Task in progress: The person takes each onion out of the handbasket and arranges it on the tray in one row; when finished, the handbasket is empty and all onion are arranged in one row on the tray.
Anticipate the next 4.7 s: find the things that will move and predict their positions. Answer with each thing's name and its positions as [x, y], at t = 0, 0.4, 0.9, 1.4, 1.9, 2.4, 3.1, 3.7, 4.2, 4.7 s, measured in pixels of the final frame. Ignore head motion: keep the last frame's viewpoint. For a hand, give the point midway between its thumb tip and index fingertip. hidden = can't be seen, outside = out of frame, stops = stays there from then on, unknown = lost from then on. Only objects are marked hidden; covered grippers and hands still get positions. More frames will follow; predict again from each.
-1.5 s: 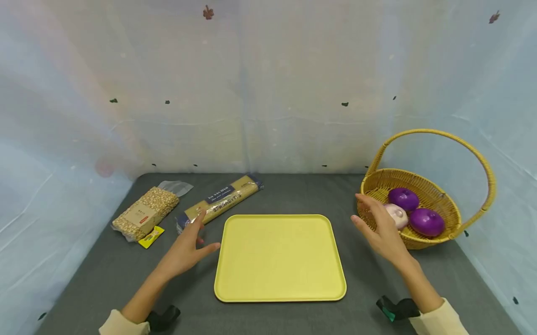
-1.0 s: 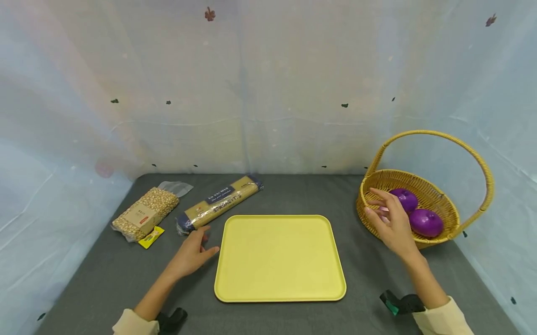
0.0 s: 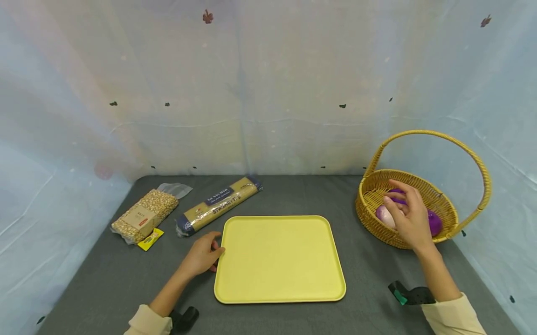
right hand: [386, 192] [391, 188] [394, 177] [398, 169] [402, 165] [411, 157] [414, 154] [418, 161] [415, 170] [407, 179]

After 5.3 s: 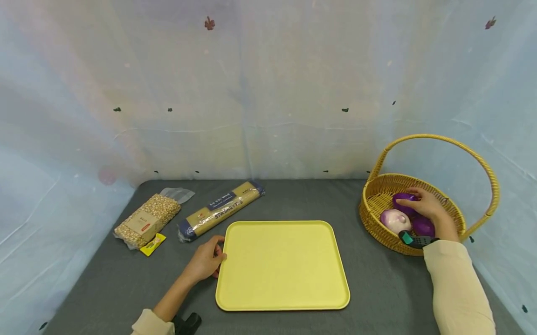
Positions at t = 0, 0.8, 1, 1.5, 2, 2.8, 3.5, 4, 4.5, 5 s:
dark purple onion: [406, 204] [404, 201] [402, 195] [398, 182] [386, 179] [340, 178] [297, 188] [272, 198] [260, 204] [251, 213]
right hand: [401, 195] [400, 195] [398, 189] [396, 175] [383, 175] [337, 176] [293, 188] [266, 200] [252, 205] [242, 214]

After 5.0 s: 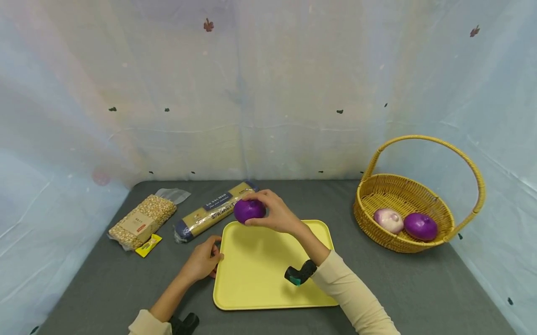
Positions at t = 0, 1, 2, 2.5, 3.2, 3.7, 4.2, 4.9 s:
dark purple onion: [250, 211] [239, 227] [237, 232] [237, 234] stops
right hand: [240, 213] [229, 229] unknown

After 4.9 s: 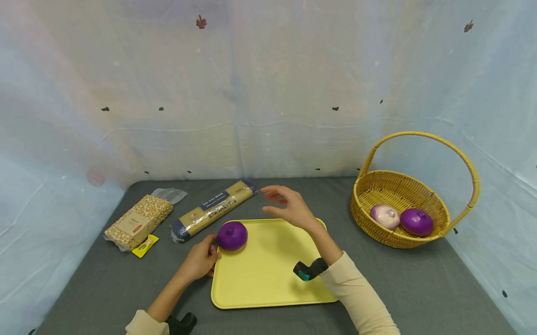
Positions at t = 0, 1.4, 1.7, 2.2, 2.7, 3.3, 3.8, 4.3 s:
right hand: [261, 201] [332, 170] [343, 168] [356, 168] [369, 170] [381, 175] [390, 178] [394, 182]

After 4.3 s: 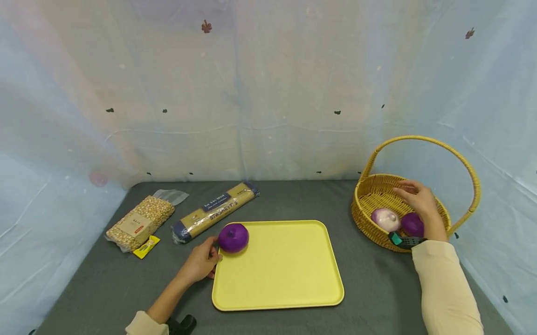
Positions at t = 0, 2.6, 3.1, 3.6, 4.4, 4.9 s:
glossy purple onion: [415, 225] [416, 224] [413, 206] [391, 187] [357, 184] [343, 187]
right hand: [395, 186] [404, 218] [401, 197] [377, 178] [342, 178] [328, 183]

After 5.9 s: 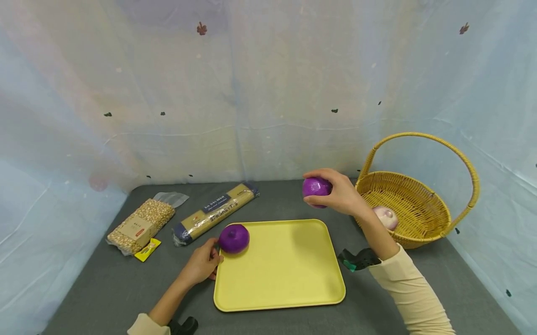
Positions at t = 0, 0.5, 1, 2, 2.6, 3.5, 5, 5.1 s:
glossy purple onion: [317, 192] [313, 194] [304, 197] [290, 208] [284, 215] [279, 222] [274, 235] [274, 235]
right hand: [302, 189] [297, 192] [288, 196] [274, 207] [268, 214] [264, 221] [259, 234] [259, 234]

